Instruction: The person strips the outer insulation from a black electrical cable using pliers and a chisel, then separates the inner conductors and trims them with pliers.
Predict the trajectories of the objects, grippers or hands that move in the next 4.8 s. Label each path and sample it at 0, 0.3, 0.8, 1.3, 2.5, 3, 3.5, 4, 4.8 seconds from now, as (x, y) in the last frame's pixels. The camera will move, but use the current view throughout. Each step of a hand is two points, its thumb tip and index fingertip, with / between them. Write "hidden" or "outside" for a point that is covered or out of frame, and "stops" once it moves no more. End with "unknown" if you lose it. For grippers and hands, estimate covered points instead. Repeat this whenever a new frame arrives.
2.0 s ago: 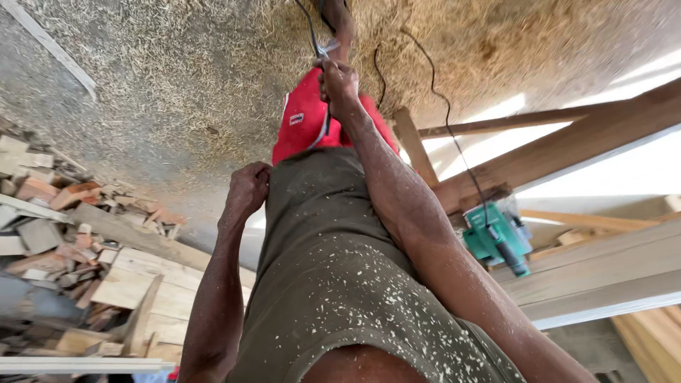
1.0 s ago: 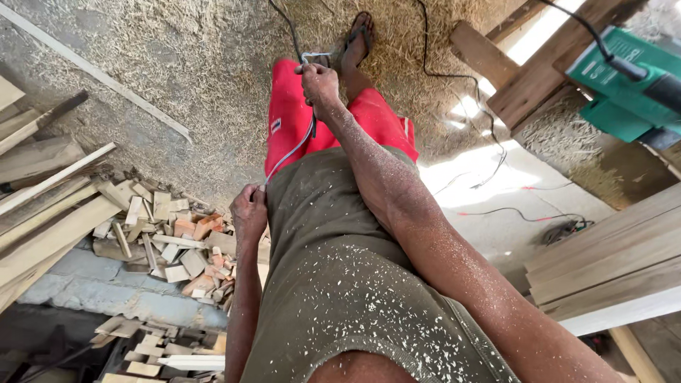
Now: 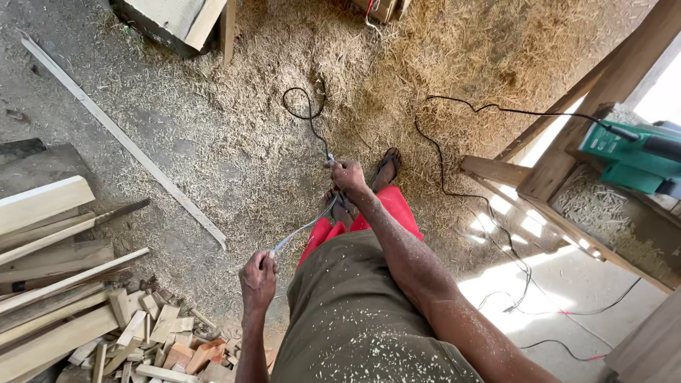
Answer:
long black electrical cable: (310, 117) (316, 111) (342, 72) outside hidden outside outside outside outside
blue and white inner wires: (309, 224) (326, 186) (359, 49) outside outside outside outside outside outside
empty black cable sheath: (343, 202) (380, 161) (423, 37) outside outside outside outside stops
left hand: (270, 253)/(273, 257) (279, 198)/(282, 200) (308, 43)/(311, 58) outside outside outside outside outside outside
right hand: (330, 158)/(321, 163) (353, 116)/(343, 124) (404, 26)/(390, 28) outside outside outside outside outside outside

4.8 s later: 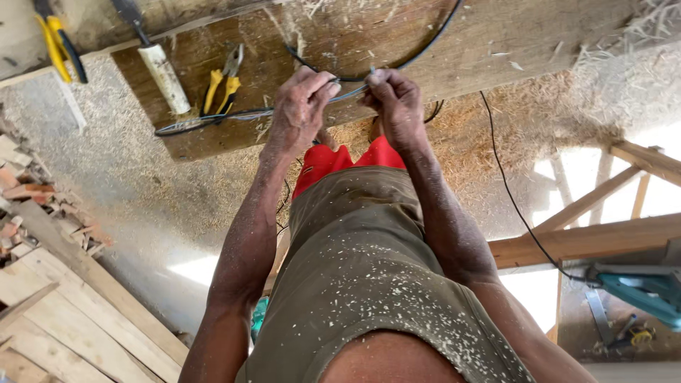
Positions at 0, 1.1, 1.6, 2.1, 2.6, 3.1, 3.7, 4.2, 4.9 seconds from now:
long black electrical cable: (208, 122) (216, 104) (223, 99) (227, 96) (231, 94) (236, 102) (257, 98) (262, 92) (261, 90)
blue and white inner wires: (335, 99) (362, 62) (358, 65) (364, 69) (376, 60) (386, 63) (403, 72) (400, 58) (401, 56)
empty black cable sheath: (394, 67) (394, 67) (390, 63) (395, 53) (454, 57) (464, 55) (476, 46) (486, 19) (480, 23)
left hand: (336, 90)/(336, 83) (333, 77)/(335, 68) (336, 78)/(344, 63) (338, 84)/(341, 69) (337, 69)/(337, 58) (342, 73)/(346, 61) (380, 67)/(386, 62) stops
right hand: (375, 80)/(371, 81) outside outside outside outside outside outside outside outside

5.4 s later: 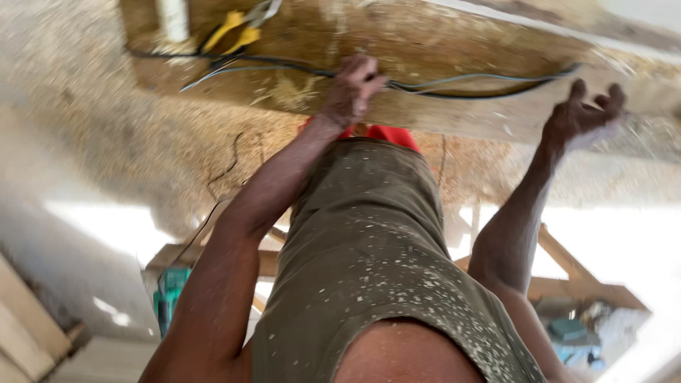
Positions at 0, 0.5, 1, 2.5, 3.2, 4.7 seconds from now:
long black electrical cable: (261, 60) (251, 46) (266, 40) (314, 65) (324, 54) (294, 32)
blue and white inner wires: (404, 87) (448, 65) (461, 63) (403, 67) (425, 23) (410, 55)
left hand: (390, 86)/(391, 76) (394, 58)/(404, 23) (417, 59)/(438, 33) (244, 69)/(237, 65) (275, 96)/(268, 91) (218, 74)/(224, 81)
right hand: (580, 74)/(596, 71) (405, 78)/(395, 62) (421, 69)/(420, 78) (462, 93)/(451, 87) (479, 55)/(471, 57) (431, 56)/(431, 54)

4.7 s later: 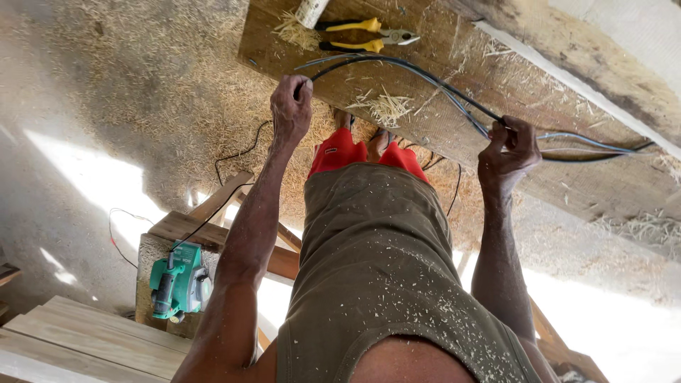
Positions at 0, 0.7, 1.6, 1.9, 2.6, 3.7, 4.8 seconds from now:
long black electrical cable: (394, 62) outside outside outside outside (380, 19) (376, 57)
yellow-handled combination pliers: (372, 35) (372, 35) (384, 40) (399, 5) (449, 46) (378, 49) (378, 67)
left hand: (309, 74)/(309, 80) (272, 43)/(279, 46) (302, 15)/(315, 15) (312, 14)/(322, 24) (304, 16)/(313, 24) (353, 31)/(356, 42) (350, 62)/(355, 70)
right hand: (502, 120)/(503, 119) (422, 40)/(450, 15) (406, 26)/(429, 14) (445, 20)/(440, 13) (479, 28)/(459, 34) (379, 91)/(370, 74) (371, 95)/(372, 64)

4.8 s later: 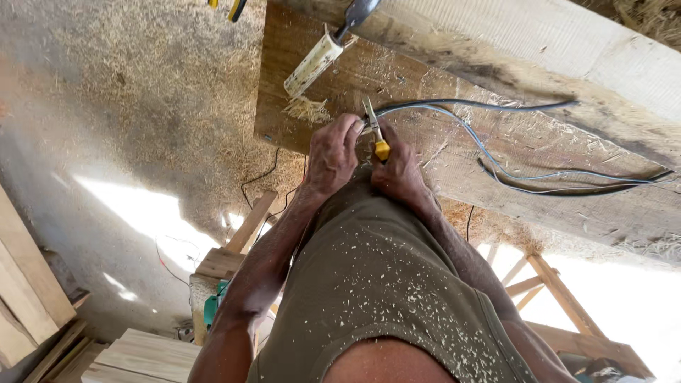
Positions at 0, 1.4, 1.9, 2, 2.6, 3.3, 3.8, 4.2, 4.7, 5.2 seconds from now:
long black electrical cable: (378, 113) hidden (326, 147) (325, 145) (328, 124) (283, 69) (271, 59) (316, 60) (374, 100) (388, 138)
yellow-handled combination pliers: (379, 141) (400, 124) (429, 103) (427, 102) (437, 112) stops
yellow-handled long-nose pliers: (227, 6) (227, 6) (227, 6) (227, 6) (227, 6) (227, 6) (301, 55) (369, 100) (396, 128) (409, 149)
left hand: (353, 121)/(359, 125) (318, 137)/(323, 125) (324, 147)/(332, 140) (324, 146)/(331, 138) (330, 133)/(330, 121) (276, 96)/(280, 87) (264, 79)/(272, 71) (304, 73)/(311, 69) (372, 106)/(370, 106) (390, 140)/(389, 135)
right hand: (377, 151)/(374, 122) (391, 130)/(394, 109) (416, 118)/(437, 85) (415, 120)/(442, 85) (336, 128)/(337, 122) outside unknown

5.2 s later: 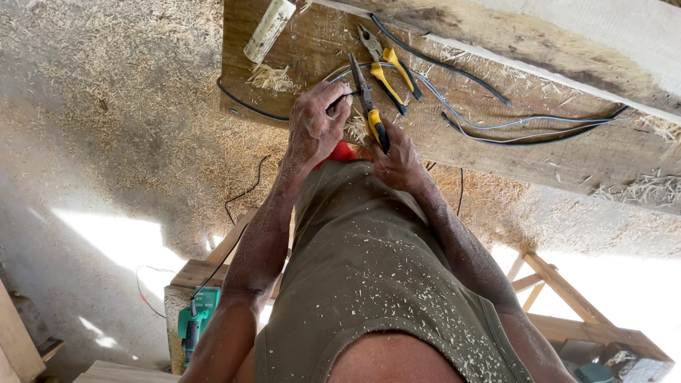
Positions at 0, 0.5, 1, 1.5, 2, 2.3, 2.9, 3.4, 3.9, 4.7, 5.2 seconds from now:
long black electrical cable: (347, 96) (343, 77) (304, 60) (296, 60) (301, 53) (318, 54) (330, 63) (296, 73) (314, 98) (319, 100) (326, 84)
yellow-handled long-nose pliers: (370, 112) (368, 83) (367, 64) (367, 61) (362, 66) (361, 54) (359, 65) (374, 88) (334, 113) (337, 111) (336, 91)
left hand: (349, 97)/(348, 93) (338, 79)/(344, 76) (300, 62)/(311, 59) (290, 59)/(304, 57) (296, 62)/(304, 48) (311, 65)/(313, 51) (321, 67)/(326, 63) (292, 77)/(296, 77) (316, 99)/(317, 99) (322, 101)/(324, 105) (321, 84)/(323, 89)
right hand: (371, 139)/(374, 125) (361, 122)/(356, 119) (366, 112)/(362, 103) (367, 113)/(363, 99) (364, 122)/(357, 103) (361, 113)/(355, 92) (360, 116)/(356, 104) (383, 129)/(380, 118) (355, 146)/(356, 131) (353, 138)/(354, 125) (351, 126)/(358, 128)

